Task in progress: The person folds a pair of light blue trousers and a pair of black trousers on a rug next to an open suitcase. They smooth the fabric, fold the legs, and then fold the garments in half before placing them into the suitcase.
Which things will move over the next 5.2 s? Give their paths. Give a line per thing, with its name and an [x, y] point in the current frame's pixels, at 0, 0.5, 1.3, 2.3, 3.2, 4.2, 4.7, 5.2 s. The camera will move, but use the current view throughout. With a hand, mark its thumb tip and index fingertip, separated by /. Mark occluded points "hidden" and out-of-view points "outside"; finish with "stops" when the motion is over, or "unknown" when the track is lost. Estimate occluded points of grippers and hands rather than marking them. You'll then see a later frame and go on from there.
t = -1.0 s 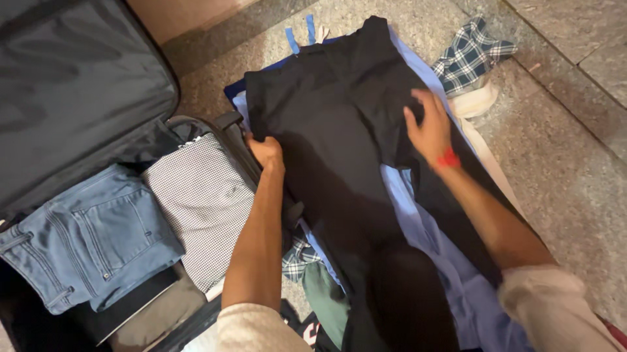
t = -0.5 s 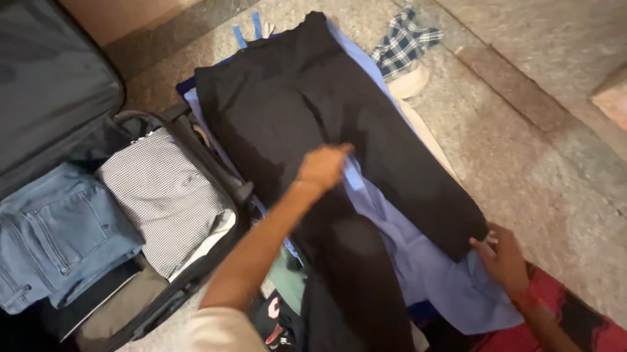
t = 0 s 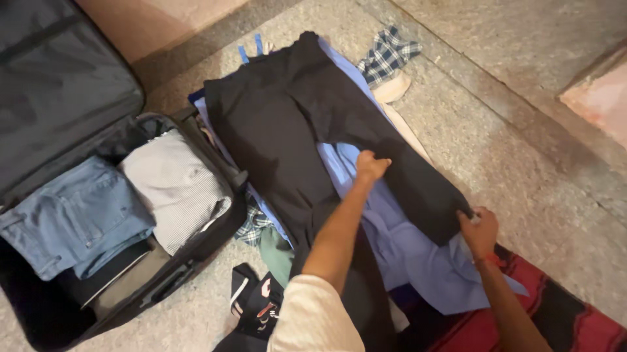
light blue denim jeans: [78, 219] [78, 219] [78, 219] [78, 219] [78, 219] [78, 219] [78, 219] [89, 208]
black trousers: [304, 132] [316, 130] [320, 126] [299, 141] stops
left hand: [388, 162]/[375, 157] [406, 181]/[401, 173] [445, 293]/[444, 278] [183, 292]/[145, 281] [186, 287]/[149, 279] [151, 277]/[89, 285] [134, 245]/[92, 217] [124, 220]/[105, 205]
right hand: [460, 211]/[471, 213] [498, 225]/[516, 206] [424, 232]/[430, 221] [172, 229]/[165, 214] [181, 236]/[184, 231] [185, 261]/[171, 230] [189, 249]/[194, 233] [189, 244]/[193, 230]

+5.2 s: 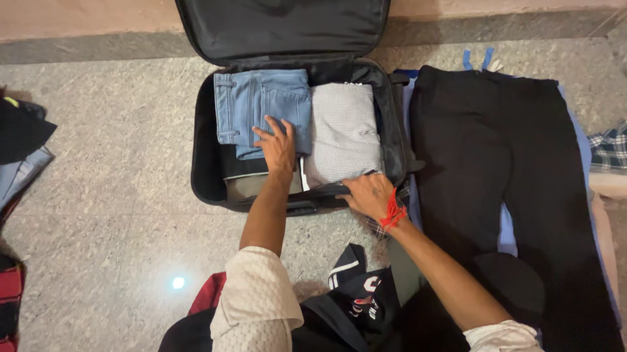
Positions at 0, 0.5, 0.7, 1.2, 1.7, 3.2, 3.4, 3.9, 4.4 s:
light blue denim jeans: [265, 110] [261, 96] [287, 88] [343, 182] [338, 178] [348, 181] [344, 178] [346, 179] [316, 185]
left hand: [284, 137]/[281, 117] [272, 137]/[269, 115] [284, 128]/[274, 109] [305, 203]/[326, 198] [313, 207]/[269, 176] [321, 220]/[312, 212] [367, 245]/[359, 229] [286, 171]/[286, 146] [202, 174]/[183, 173]
right hand: [337, 197]/[346, 187] [338, 196]/[348, 186] [339, 197]/[346, 179] [392, 186]/[402, 166] [390, 188]/[389, 182] [433, 183]/[432, 172] [430, 185]/[430, 173] stops

